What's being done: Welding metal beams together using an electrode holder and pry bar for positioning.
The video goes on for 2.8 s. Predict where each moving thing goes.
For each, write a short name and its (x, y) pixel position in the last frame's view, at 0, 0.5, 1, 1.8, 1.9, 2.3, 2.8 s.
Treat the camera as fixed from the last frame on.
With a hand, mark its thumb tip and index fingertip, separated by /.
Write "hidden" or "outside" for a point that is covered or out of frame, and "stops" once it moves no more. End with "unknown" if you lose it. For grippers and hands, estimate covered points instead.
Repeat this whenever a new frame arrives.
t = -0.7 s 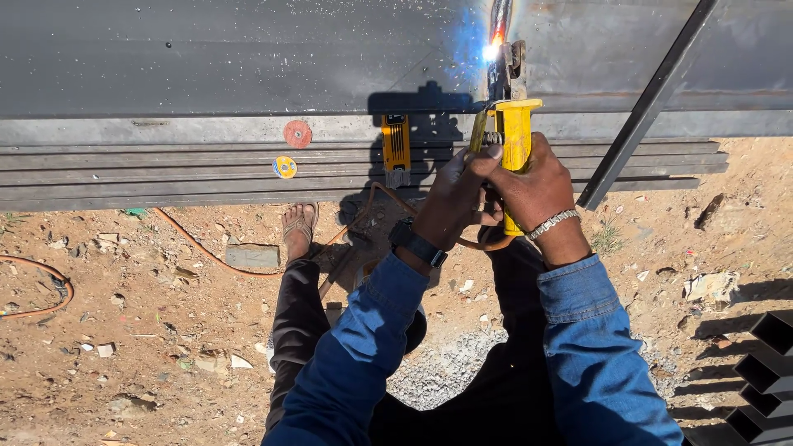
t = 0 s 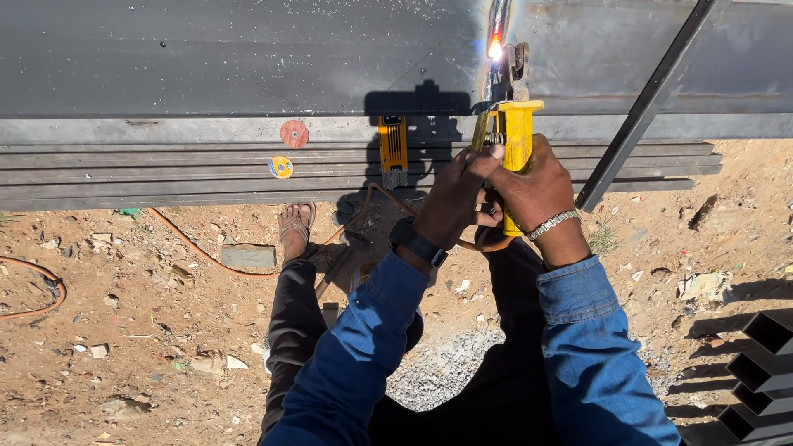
yellow electrode holder: (514, 146) (513, 147) (519, 127) (646, 280) (622, 258) (563, 265) (550, 302)
left hand: (495, 153)/(501, 167) (494, 152)/(500, 168) (514, 169)/(511, 169) (384, 214)/(375, 205) (366, 189)/(356, 187) (338, 178)/(336, 177) (355, 227)/(351, 230)
right hand: (473, 159)/(509, 156) (473, 160)/(508, 156) (493, 169)/(522, 143) (696, 287)/(648, 260) (663, 276)/(613, 253) (567, 282)/(544, 270) (540, 323)/(545, 318)

